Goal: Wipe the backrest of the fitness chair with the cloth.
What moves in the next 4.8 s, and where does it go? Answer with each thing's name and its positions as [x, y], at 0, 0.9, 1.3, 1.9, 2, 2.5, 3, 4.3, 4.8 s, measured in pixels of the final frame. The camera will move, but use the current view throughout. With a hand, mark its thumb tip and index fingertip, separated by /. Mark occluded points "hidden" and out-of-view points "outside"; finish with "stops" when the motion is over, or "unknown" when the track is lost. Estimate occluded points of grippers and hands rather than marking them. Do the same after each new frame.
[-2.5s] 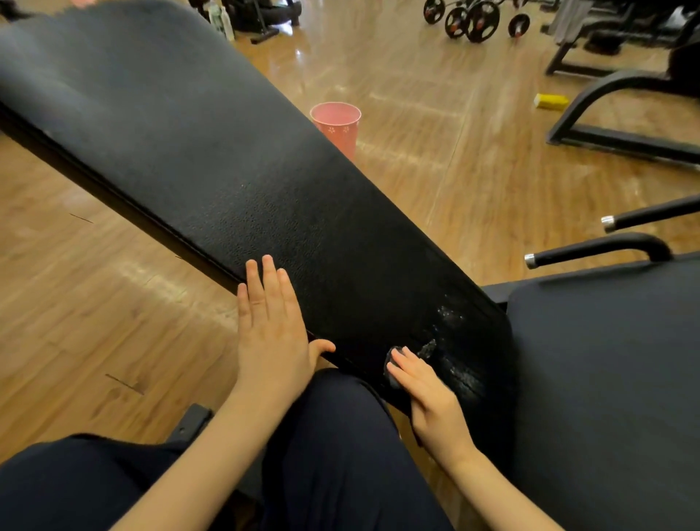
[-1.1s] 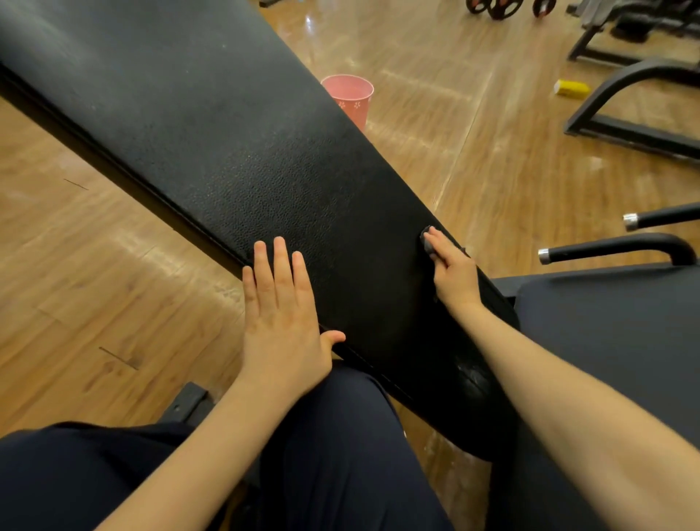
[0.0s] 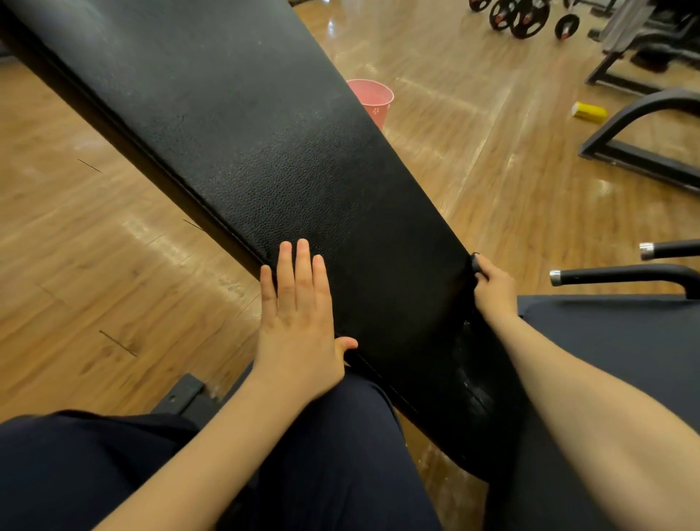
dark gray cloth: [476, 266] [410, 369] [398, 371] [420, 399] [425, 395] [459, 316] [474, 283] [460, 362] [487, 304]
left hand: [345, 345]/[310, 253] [353, 327]/[313, 244] [355, 328]/[314, 246] [362, 324]/[316, 245] [382, 322]/[326, 249] [410, 329]/[378, 266] [401, 330]/[372, 275] [399, 330]/[374, 278] [394, 329]/[375, 280]
right hand: [480, 274]/[476, 253] [424, 395]/[407, 358] [415, 394]/[400, 356] [433, 432]/[422, 386] [437, 420]/[428, 378] [467, 330]/[460, 301] [480, 294]/[475, 271] [459, 372]/[466, 346] [491, 312]/[491, 292]

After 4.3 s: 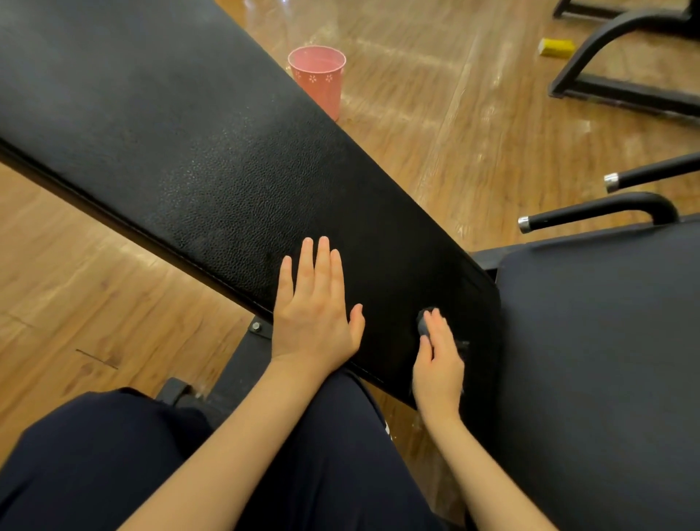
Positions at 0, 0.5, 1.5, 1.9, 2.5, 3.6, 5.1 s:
dark gray cloth: [424, 324] [450, 261] [444, 337] [446, 342] [449, 357] [473, 272] [484, 328]
right hand: [424, 334]/[430, 307] [454, 269]/[454, 248] [440, 346]/[446, 321] [450, 354]/[448, 327] [449, 368]/[452, 341] [479, 276]/[477, 263] [487, 336]/[491, 318]

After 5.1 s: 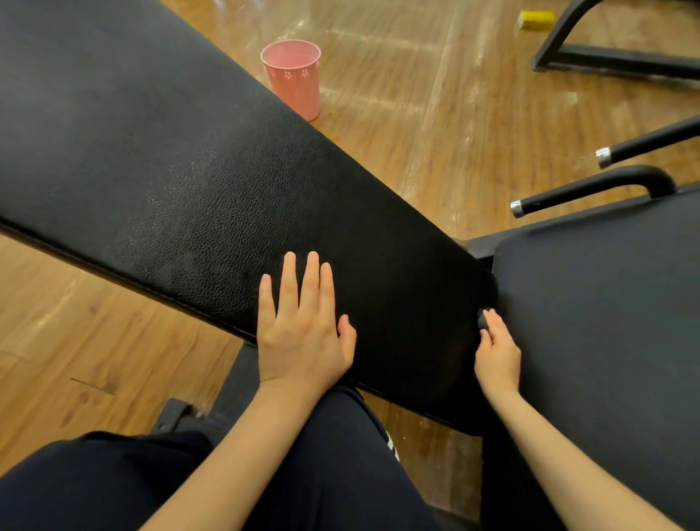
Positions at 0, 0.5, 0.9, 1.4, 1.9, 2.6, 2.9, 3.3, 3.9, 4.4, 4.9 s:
dark gray cloth: [483, 322] [480, 271] [492, 308] [411, 343] [442, 344] [468, 321] [393, 302] [457, 348] [371, 343] [256, 288] [170, 259]
left hand: [333, 313]/[310, 266] [331, 314]/[310, 267] [332, 316]/[309, 268] [336, 314]/[310, 269] [335, 314]/[310, 269] [333, 314]/[309, 269] [335, 316]/[310, 272] [334, 325]/[313, 279] [246, 323]/[181, 262] [163, 289]/[28, 226] [131, 278]/outside
right hand: [487, 330]/[490, 311] [482, 275]/[482, 258] [497, 316]/[497, 297] [413, 356]/[413, 325] [445, 350]/[447, 326] [470, 327]/[473, 309] [395, 312]/[397, 280] [459, 361]/[459, 333] [382, 365]/[367, 325] [258, 310]/[217, 278] [169, 278]/[120, 235]

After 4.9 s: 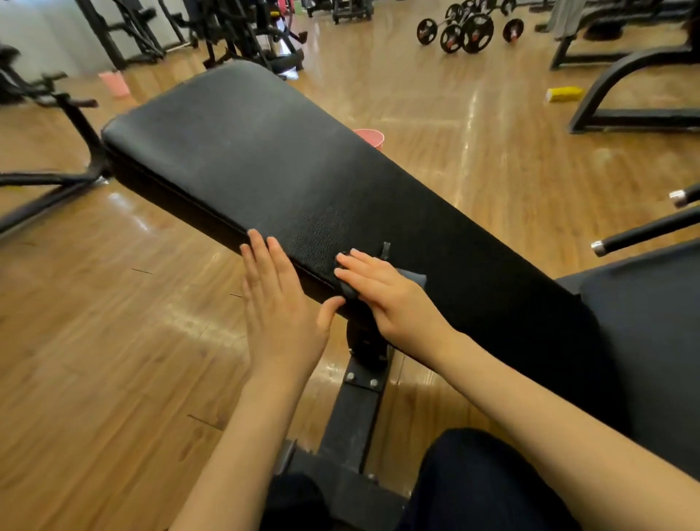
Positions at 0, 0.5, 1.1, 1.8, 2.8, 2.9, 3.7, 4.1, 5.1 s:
dark gray cloth: [370, 281] [345, 263] [262, 207] [138, 153] [294, 221] [256, 201] [351, 254] [474, 314] [496, 322]
left hand: [340, 296]/[266, 237] [316, 281]/[216, 225] [309, 271]/[209, 215] [318, 279]/[204, 201] [313, 273]/[203, 207] [314, 275]/[209, 208] [377, 307]/[276, 248] [383, 311]/[282, 253] [424, 312]/[341, 271]
right hand: [367, 296]/[338, 265] [342, 276]/[310, 252] [249, 218]/[221, 195] [158, 162]/[128, 146] [300, 229]/[277, 197] [265, 209]/[243, 183] [362, 267]/[339, 240] [484, 327]/[468, 299] [501, 331]/[492, 304]

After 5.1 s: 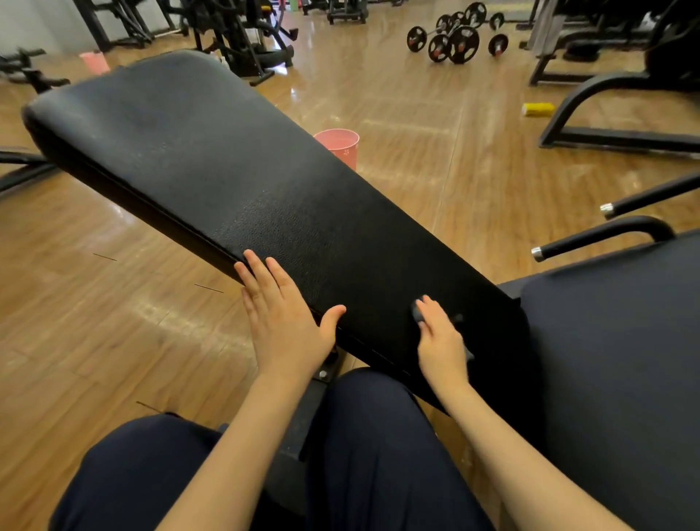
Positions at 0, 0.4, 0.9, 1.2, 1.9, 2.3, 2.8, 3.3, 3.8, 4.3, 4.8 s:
dark gray cloth: [420, 313] [494, 362] [447, 307] [469, 322] [485, 322] [509, 351] [389, 272] [377, 256] [367, 262] [259, 173] [271, 187]
left hand: [341, 299]/[261, 255] [332, 298]/[263, 258] [330, 295]/[265, 261] [328, 297]/[265, 261] [328, 300]/[269, 260] [327, 301]/[269, 261] [326, 300]/[270, 259] [295, 268]/[227, 239] [268, 252]/[195, 226] stops
right hand: [423, 322]/[419, 297] [498, 375]/[493, 351] [451, 309]/[452, 291] [473, 329]/[469, 308] [451, 298]/[452, 288] [509, 359]/[509, 338] [391, 285]/[383, 256] [376, 262]/[365, 236] [373, 278]/[356, 248] [273, 187]/[246, 159] [285, 199]/[259, 175]

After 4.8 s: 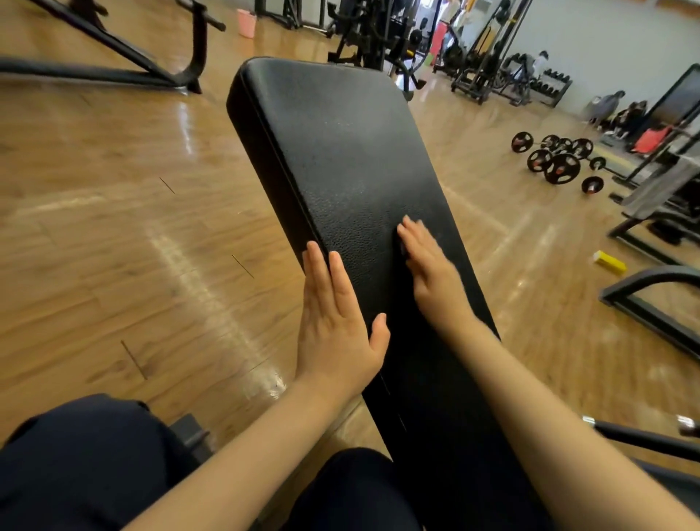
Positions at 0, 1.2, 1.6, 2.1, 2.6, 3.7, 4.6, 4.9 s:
dark gray cloth: [405, 242] [371, 85] [348, 85] [371, 92] [434, 214] [469, 297] [512, 416] [489, 383]
left hand: [379, 313]/[329, 248] [380, 315]/[327, 250] [381, 317]/[326, 252] [379, 318]/[327, 253] [381, 318]/[329, 250] [380, 313]/[337, 251] [386, 321]/[334, 260] [399, 361]/[359, 298]
right hand: [413, 262]/[398, 225] [376, 100]/[365, 68] [361, 100]/[346, 67] [378, 110]/[368, 78] [430, 222]/[432, 200] [470, 306]/[469, 281] [517, 425]/[516, 402] [492, 394]/[491, 367]

